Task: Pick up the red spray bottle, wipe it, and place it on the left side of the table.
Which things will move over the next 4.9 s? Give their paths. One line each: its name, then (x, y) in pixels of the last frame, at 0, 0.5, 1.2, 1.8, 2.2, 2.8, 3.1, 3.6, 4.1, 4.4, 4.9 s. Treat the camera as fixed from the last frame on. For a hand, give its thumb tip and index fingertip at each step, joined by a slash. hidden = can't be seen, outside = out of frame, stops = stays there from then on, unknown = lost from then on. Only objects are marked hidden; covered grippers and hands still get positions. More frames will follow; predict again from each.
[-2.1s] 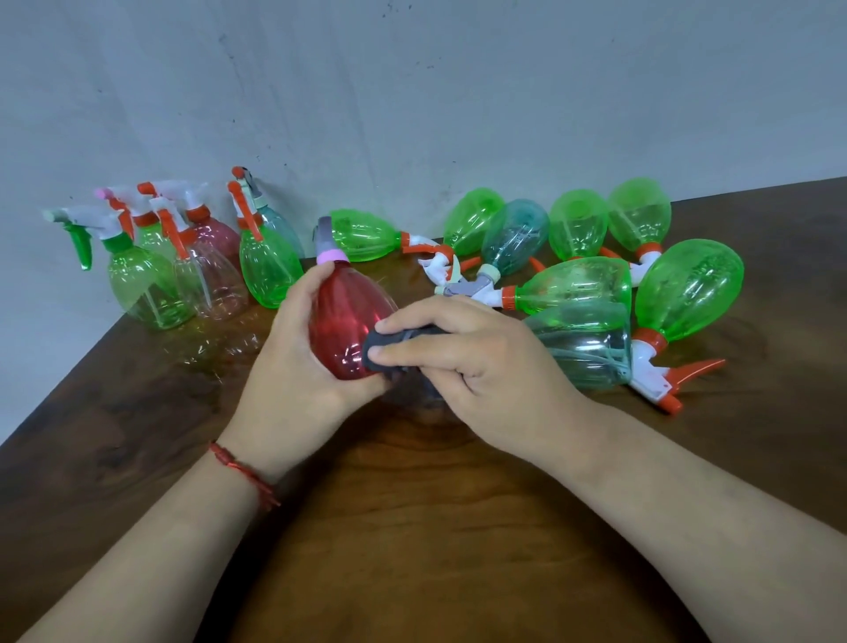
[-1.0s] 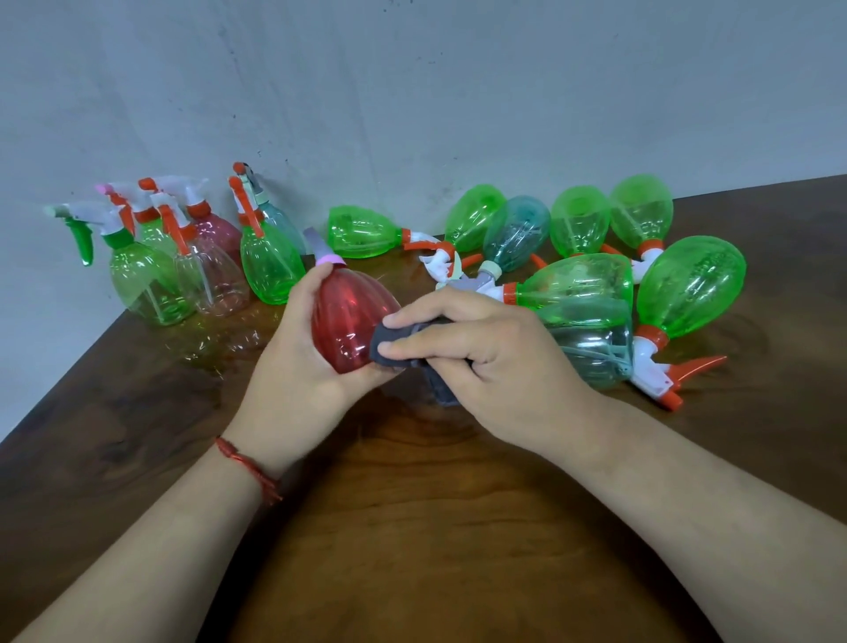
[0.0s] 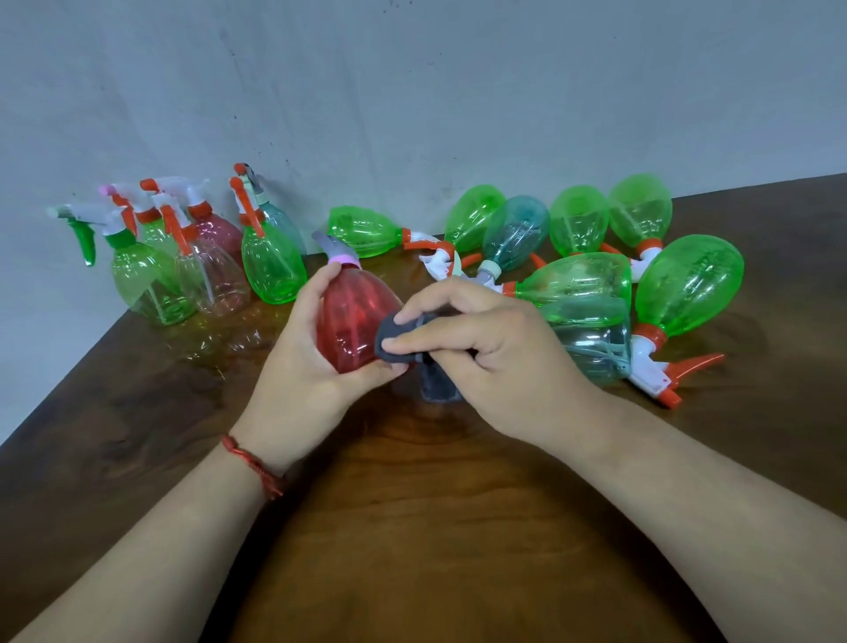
red spray bottle with pink trigger: (355, 316) (418, 342) (361, 315) (403, 335) (351, 311) (418, 341) (400, 334) (387, 328) (409, 335) (416, 347) (348, 310)
dark gray cloth: (423, 361) (478, 322) (425, 353) (457, 331) (426, 357) (475, 328) (458, 334) (450, 344) (471, 327) (463, 307) (423, 347)
left hand: (411, 368)/(354, 261) (451, 422)/(413, 279) (417, 379)/(354, 259) (439, 413)/(399, 276) (412, 360)/(340, 259) (444, 410)/(405, 284) (439, 402)/(386, 276) (428, 393)/(378, 268) (441, 417)/(401, 276) (447, 431)/(406, 282) (412, 353)/(339, 257)
right hand: (437, 332)/(395, 333) (469, 283)/(438, 265) (438, 324)/(397, 321) (466, 301)/(423, 286) (445, 327)/(399, 321) (471, 288)/(434, 265) (459, 301)/(420, 284) (461, 305)/(416, 288) (453, 288)/(430, 254) (454, 287)/(433, 258) (441, 325)/(397, 311)

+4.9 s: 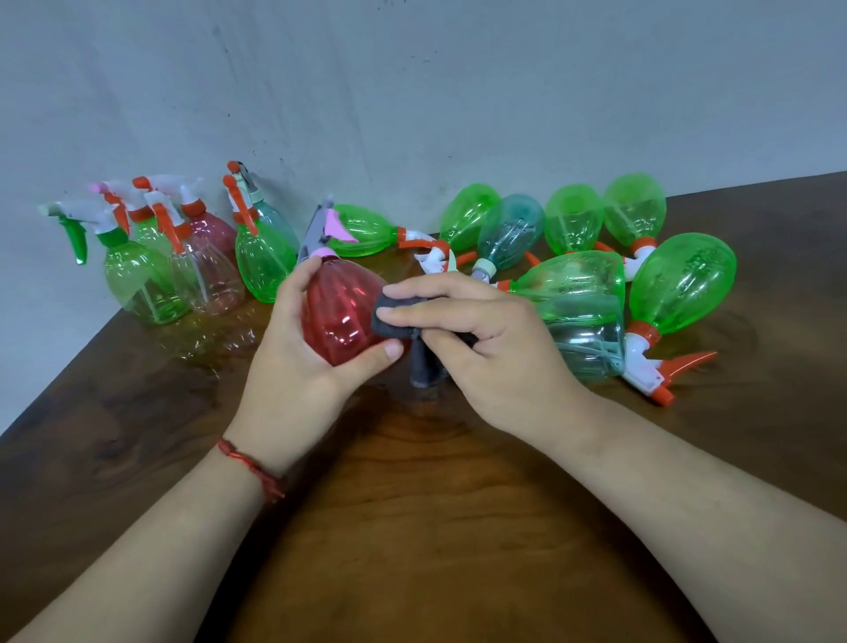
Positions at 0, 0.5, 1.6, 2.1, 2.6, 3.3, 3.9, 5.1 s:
red spray bottle with pink trigger: (341, 308) (405, 324) (400, 327) (340, 301) (361, 326) (348, 295) (338, 289) (356, 320)
dark gray cloth: (417, 345) (464, 316) (468, 326) (419, 346) (434, 345) (408, 379) (424, 382) (439, 323)
left hand: (406, 351)/(333, 255) (450, 397)/(385, 258) (437, 387)/(389, 266) (397, 337)/(327, 244) (352, 289)/(341, 256) (310, 270)/(300, 248) (363, 305)/(306, 248) (403, 338)/(346, 242)
right hand: (435, 323)/(390, 309) (448, 272)/(427, 249) (442, 273)/(429, 249) (430, 320)/(400, 298) (435, 316)/(405, 298) (414, 338)/(401, 316) (412, 325)/(407, 312) (435, 297)/(422, 272)

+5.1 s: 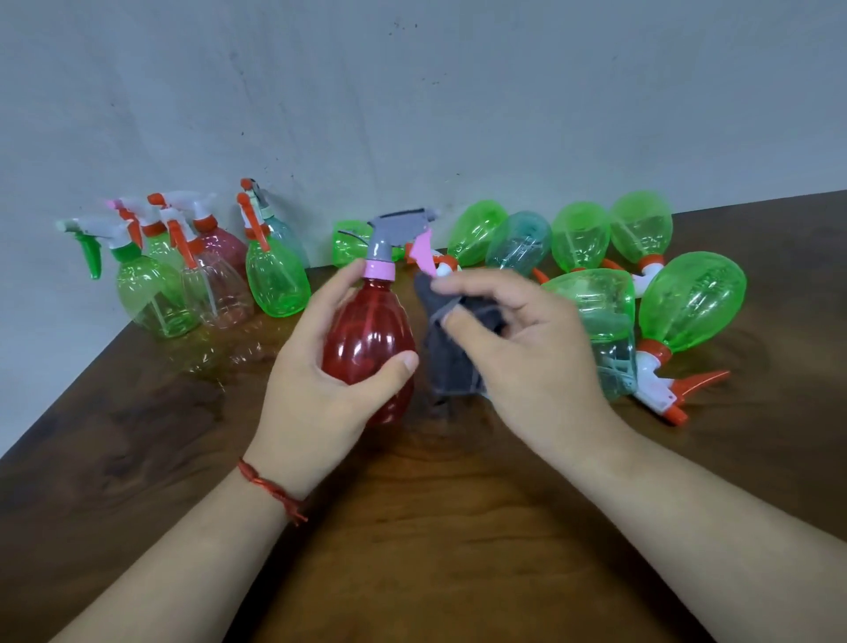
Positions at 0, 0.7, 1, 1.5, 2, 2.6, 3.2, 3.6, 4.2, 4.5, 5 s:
red spray bottle with pink trigger: (369, 338) (414, 367) (407, 366) (389, 356) (369, 345) (387, 340) (398, 352) (384, 348) (404, 356) (400, 354) (407, 368)
dark gray cloth: (453, 342) (479, 319) (471, 331) (474, 319) (458, 357) (461, 362) (460, 358) (448, 357) (469, 335) (464, 340) (482, 313)
left hand: (415, 356)/(360, 261) (460, 402)/(432, 302) (451, 398)/(425, 297) (431, 370)/(400, 282) (385, 342)/(357, 279) (411, 341)/(370, 283) (382, 320)/(355, 275) (406, 330)/(360, 260) (442, 380)/(414, 285) (433, 381)/(415, 293) (419, 369)/(401, 289)
right hand: (448, 316)/(435, 292) (481, 283)/(456, 267) (468, 295)/(440, 277) (479, 297)/(458, 281) (459, 315)/(444, 291) (447, 321)/(442, 293) (456, 311)/(453, 293) (458, 306)/(420, 291) (462, 281)/(440, 253) (459, 287)/(438, 263) (487, 275)/(460, 251)

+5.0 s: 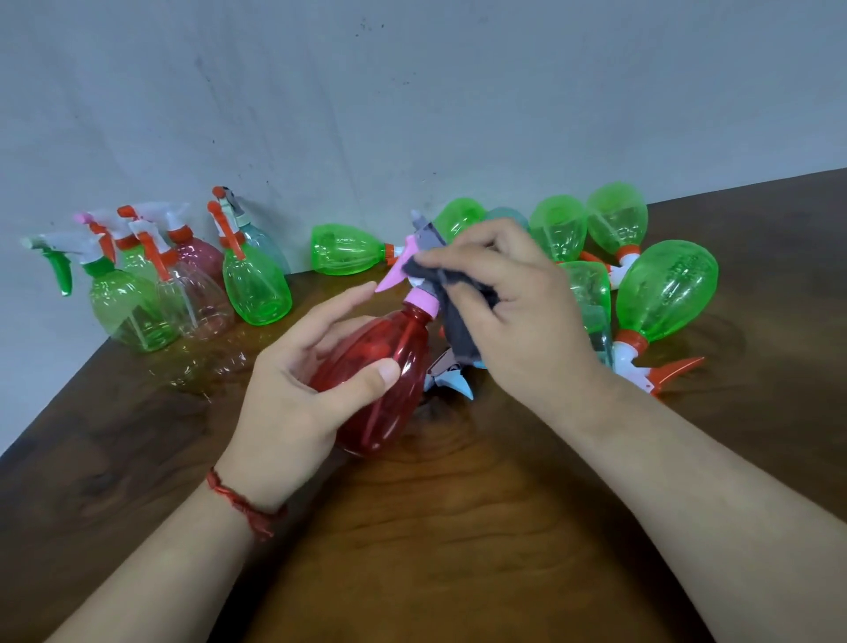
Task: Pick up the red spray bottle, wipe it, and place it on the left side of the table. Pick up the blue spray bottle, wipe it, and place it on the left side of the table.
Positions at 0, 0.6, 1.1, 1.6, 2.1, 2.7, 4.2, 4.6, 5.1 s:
red spray bottle with pink trigger: (380, 370) (355, 357) (345, 338) (315, 325) (97, 347) (77, 345) (110, 348) stops
blue spray bottle with blue trigger: (601, 349) (601, 349) (601, 349) (601, 349) (601, 349) (601, 349) (601, 349) (601, 349) (470, 383)
dark gray cloth: (454, 312) (458, 304) (458, 319) (412, 375) (281, 401) (277, 421) (534, 265) (554, 278) (520, 304)
left hand: (391, 371)/(372, 291) (348, 351)/(332, 267) (343, 328)/(307, 262) (343, 340)/(303, 286) (140, 346)/(74, 340) (106, 356)/(62, 361) (414, 316)/(417, 305) (453, 347)/(465, 323) (383, 362)/(417, 357)
right hand: (457, 273)/(429, 250) (460, 254)/(438, 234) (464, 266)/(440, 251) (402, 324)/(382, 295) (274, 348)/(241, 323) (278, 364)/(237, 342) (527, 204)/(520, 216) (551, 235)/(526, 220) (508, 266)/(493, 246)

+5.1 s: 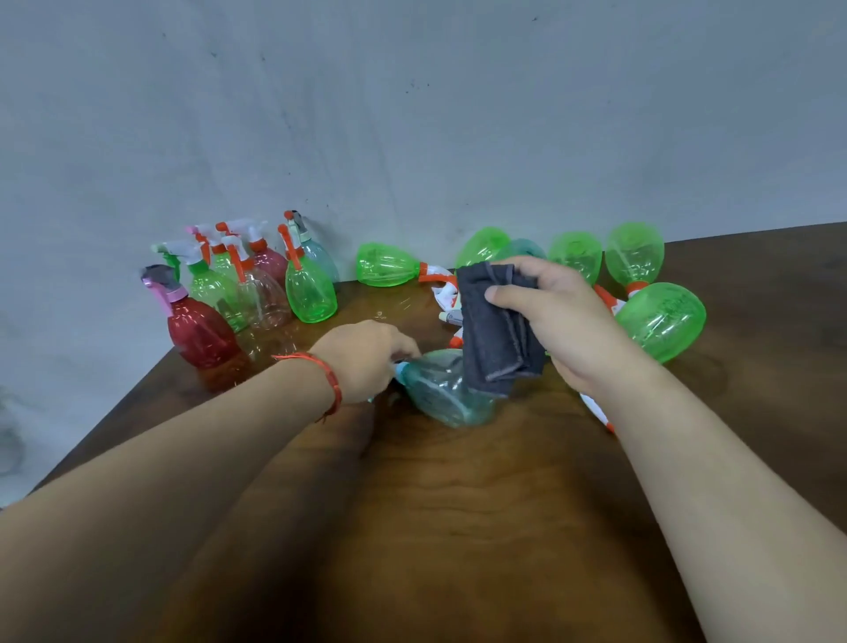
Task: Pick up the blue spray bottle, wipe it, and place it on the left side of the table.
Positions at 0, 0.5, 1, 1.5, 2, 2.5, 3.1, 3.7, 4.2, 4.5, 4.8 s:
blue spray bottle with blue trigger: (445, 387) (395, 397) (395, 363) (427, 365) (408, 355) (373, 335) (398, 350) (396, 351) (381, 344) (372, 340) (415, 367)
dark gray cloth: (495, 329) (459, 404) (462, 368) (470, 336) (433, 339) (398, 342) (415, 334) (426, 346) (421, 364) (415, 365) (457, 356)
left hand: (392, 364)/(421, 364) (421, 413)/(398, 363) (412, 410)/(388, 330) (449, 419)/(423, 309) (429, 402)/(403, 299) (409, 383)/(370, 287) (426, 394)/(386, 296) (426, 400)/(385, 300) (420, 392)/(373, 297) (413, 384)/(367, 299) (435, 419)/(410, 316)
right hand: (489, 297)/(476, 281) (441, 362)/(426, 362) (451, 328)/(435, 317) (467, 320)/(439, 297) (445, 337)/(408, 311) (422, 358)/(386, 354) (435, 340)/(394, 321) (438, 337)/(398, 318) (439, 353)/(396, 333) (435, 358)/(391, 338) (451, 331)/(418, 309)

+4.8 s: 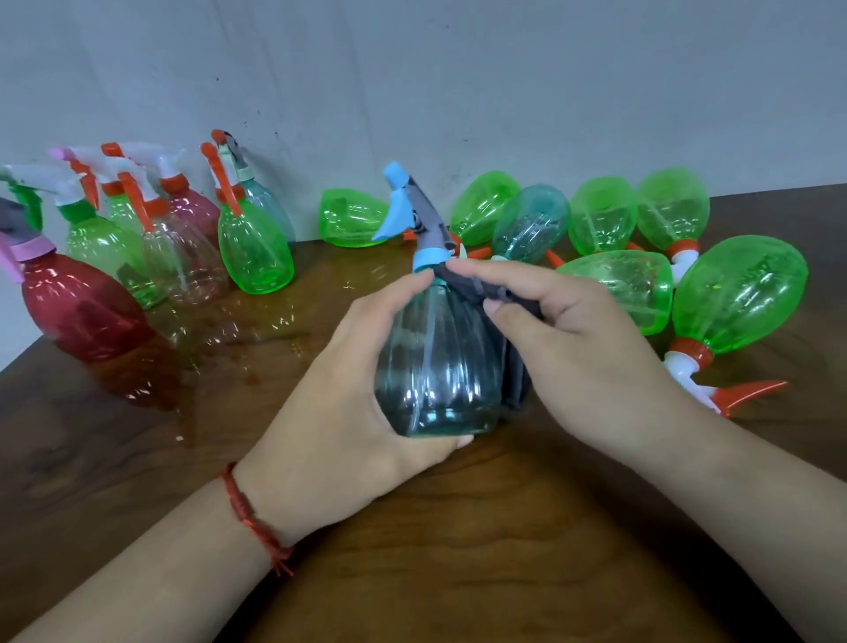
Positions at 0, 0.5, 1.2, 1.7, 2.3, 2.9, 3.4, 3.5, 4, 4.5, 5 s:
blue spray bottle with blue trigger: (439, 355) (376, 321) (433, 352) (389, 322) (449, 363) (404, 337) (434, 357) (430, 353) (416, 345) (432, 353) (406, 335)
dark gray cloth: (506, 338) (451, 357) (493, 331) (457, 344) (520, 332) (479, 363) (504, 345) (496, 348) (487, 366) (507, 350) (488, 365)
left hand: (472, 434)/(429, 277) (448, 380)/(357, 257) (469, 431)/(418, 283) (448, 385)/(370, 254) (479, 450)/(440, 283) (448, 411)/(392, 271) (469, 445)/(430, 279) (467, 437)/(423, 272) (458, 429)/(413, 276) (472, 439)/(423, 278) (461, 413)/(392, 260)
right hand: (492, 299)/(446, 266) (473, 338)/(411, 309) (489, 307)/(445, 278) (456, 319)/(422, 290) (491, 278)/(478, 255) (471, 325)/(437, 305) (492, 299)/(466, 278) (483, 311)/(458, 292) (481, 323)/(444, 305) (488, 305)/(467, 280) (482, 320)/(448, 296)

